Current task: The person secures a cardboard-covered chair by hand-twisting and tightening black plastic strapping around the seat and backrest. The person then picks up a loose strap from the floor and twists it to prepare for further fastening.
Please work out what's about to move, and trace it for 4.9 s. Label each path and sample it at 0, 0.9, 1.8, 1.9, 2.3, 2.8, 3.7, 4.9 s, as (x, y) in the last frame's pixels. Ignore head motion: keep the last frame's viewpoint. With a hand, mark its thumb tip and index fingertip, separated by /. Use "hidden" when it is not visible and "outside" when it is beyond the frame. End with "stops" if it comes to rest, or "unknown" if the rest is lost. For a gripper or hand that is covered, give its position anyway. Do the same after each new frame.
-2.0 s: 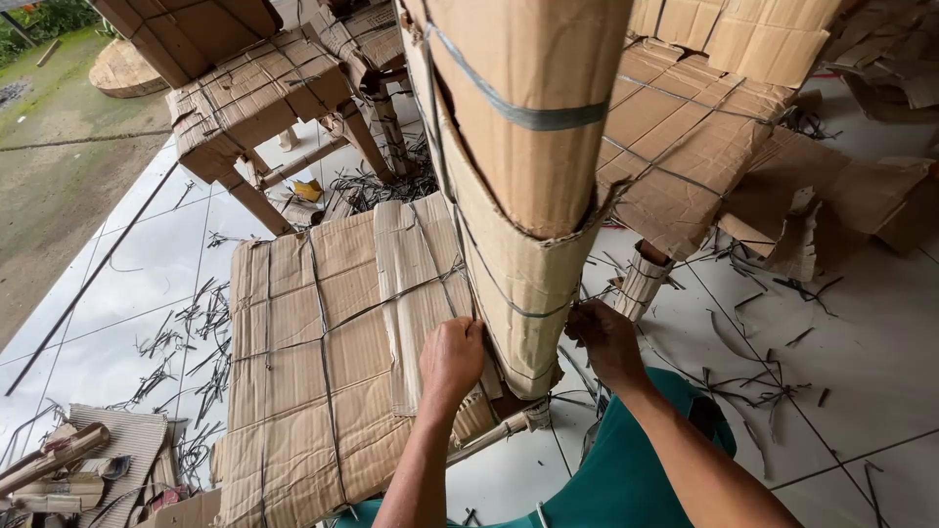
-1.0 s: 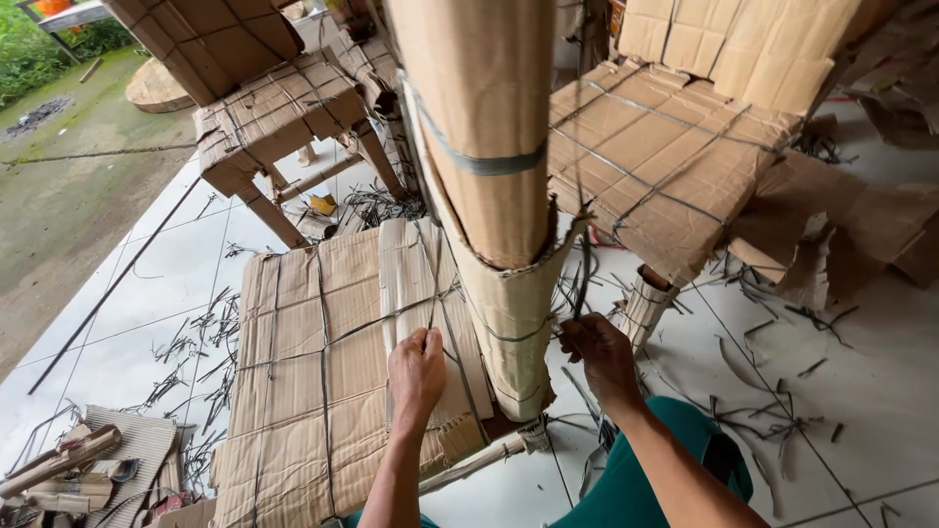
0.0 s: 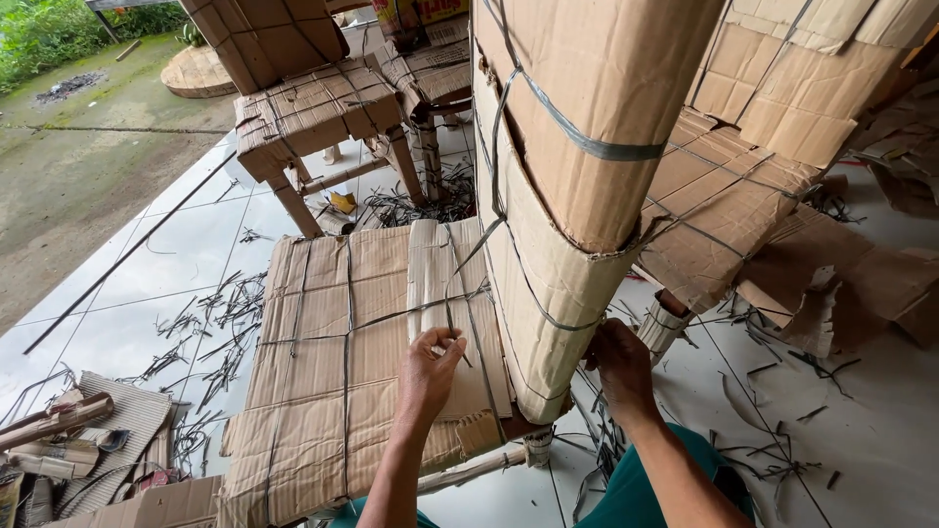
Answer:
black plastic strap: (497, 220) (502, 149) (501, 216) (501, 219) stops
left hand: (463, 339)/(460, 336) (493, 171)/(493, 183) (482, 276)/(471, 251) (490, 309)/(490, 298) (465, 337)/(484, 347) (477, 327)/(489, 337) (464, 331)/(494, 341) (485, 339)/(493, 344)
right hand: (590, 330)/(584, 338) (597, 327)/(586, 345) (600, 342)/(591, 364) (593, 349)/(592, 377) (608, 352)/(591, 361) (608, 341)/(596, 336) (578, 341)/(568, 338) (541, 357)/(530, 361)

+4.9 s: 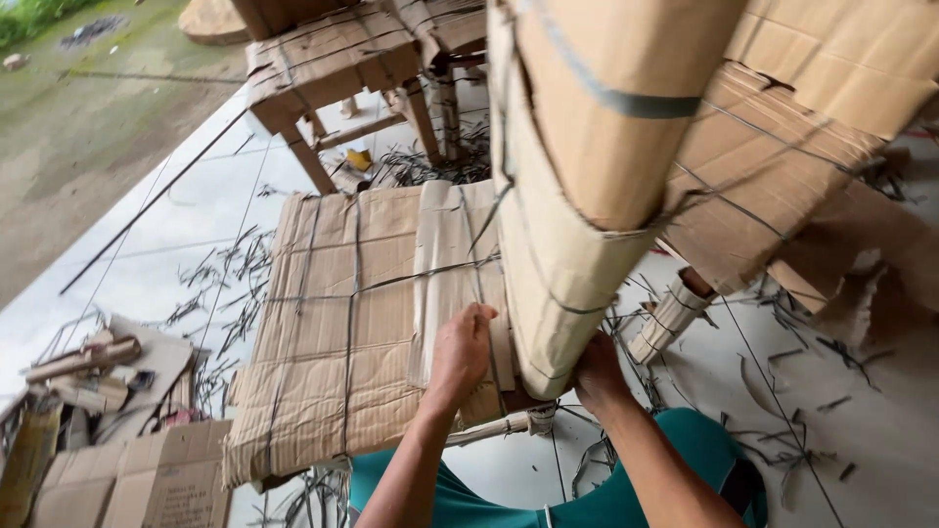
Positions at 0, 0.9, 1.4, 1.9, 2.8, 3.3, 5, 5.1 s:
black plastic strap: (506, 188) (576, 165) (579, 165) (580, 164) (566, 171) (570, 180) (528, 183) (523, 180)
left hand: (487, 310)/(496, 315) (493, 332)/(499, 324) (495, 336)/(500, 324) (496, 336)/(500, 323) (485, 323)/(488, 324) stops
right hand: (546, 331)/(535, 334) (587, 361)/(579, 366) (615, 374)/(606, 378) (635, 387)/(628, 392) (604, 357)/(596, 363) (595, 382)/(593, 371) (456, 320)/(435, 314) (468, 328)/(449, 319)

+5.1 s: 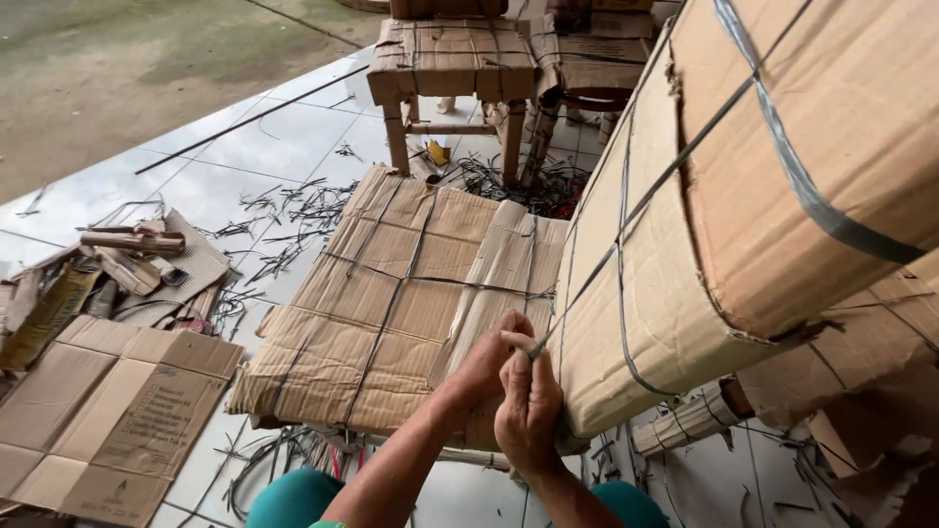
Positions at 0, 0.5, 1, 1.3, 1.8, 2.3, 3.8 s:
black plastic strap: (618, 242) (626, 282) (670, 303) (676, 313) (697, 316) (696, 298) (607, 287)
left hand: (535, 359)/(530, 348) (534, 341)/(537, 328) (533, 346)/(536, 333) (530, 342)/(534, 329) (528, 360)/(535, 366) (531, 364)/(537, 369) (526, 362)/(533, 361)
right hand: (521, 361)/(503, 346) (514, 354)/(508, 339) (532, 344)/(537, 332) (514, 377)/(523, 362) (539, 382)/(534, 390) (541, 384)/(542, 385) (576, 241)/(584, 255)

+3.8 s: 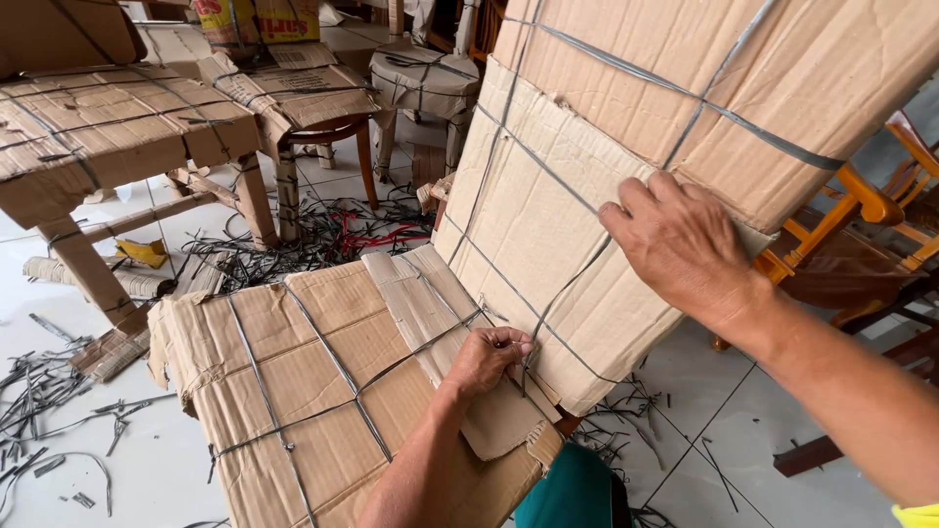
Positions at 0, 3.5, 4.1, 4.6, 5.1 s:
black plastic strap: (605, 242) (609, 229) (593, 234) (580, 251) (570, 248)
left hand: (532, 346)/(531, 343) (528, 326)/(530, 336) (524, 345)/(524, 353) (519, 323)/(509, 323) (525, 324)/(514, 323)

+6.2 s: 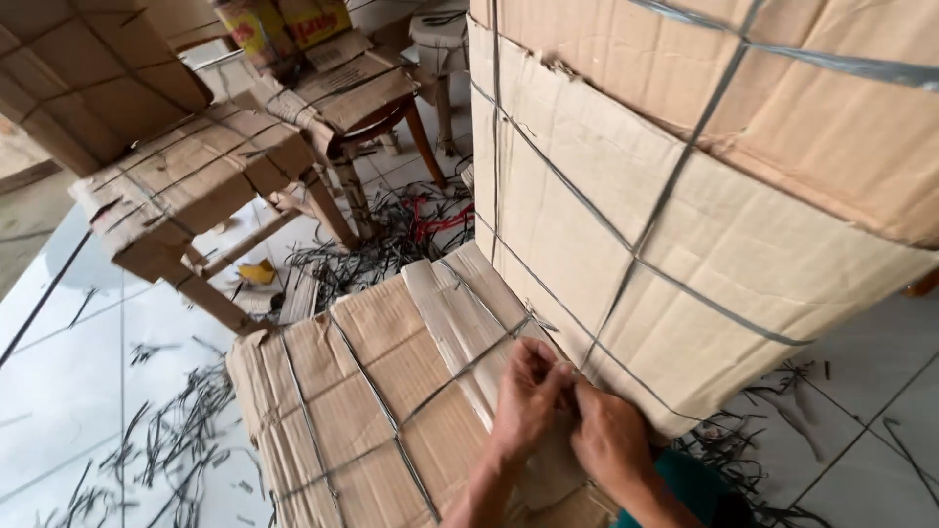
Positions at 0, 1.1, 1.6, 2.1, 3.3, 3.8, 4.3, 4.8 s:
black plastic strap: (635, 255) (698, 247) (674, 239) (659, 256) (658, 248) stops
left hand: (566, 360)/(549, 360) (573, 388)/(583, 380) (572, 383)/(582, 382) (567, 370)/(565, 380) (574, 372)/(564, 382) (573, 372)/(563, 381) (569, 370)/(560, 380) (575, 373)/(569, 381)
right hand: (584, 408)/(564, 375) (577, 396)/(573, 401) (590, 405)/(596, 393) (577, 402)/(575, 391) (591, 403)/(601, 374) (591, 410)/(600, 377) (582, 407)/(601, 388) (583, 405)/(577, 398)

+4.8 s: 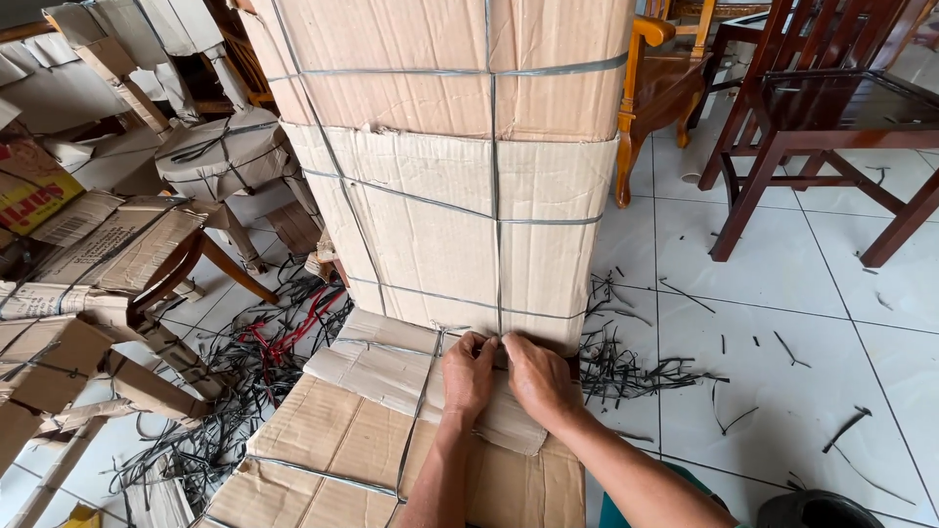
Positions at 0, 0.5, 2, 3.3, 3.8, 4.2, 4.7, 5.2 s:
left hand: (495, 339)/(495, 349) (501, 335)/(503, 345) (497, 323)/(498, 327) (487, 316)/(492, 318) (485, 336)/(487, 329) (495, 360)/(489, 350) (484, 357)/(483, 359) (489, 346)/(495, 351)
right hand: (514, 355)/(508, 354) (506, 349)/(512, 357) (513, 336)/(514, 313) (506, 328)/(504, 312) (515, 333)/(516, 343) (507, 336)/(505, 343) (518, 357)/(511, 345) (514, 365)/(508, 364)

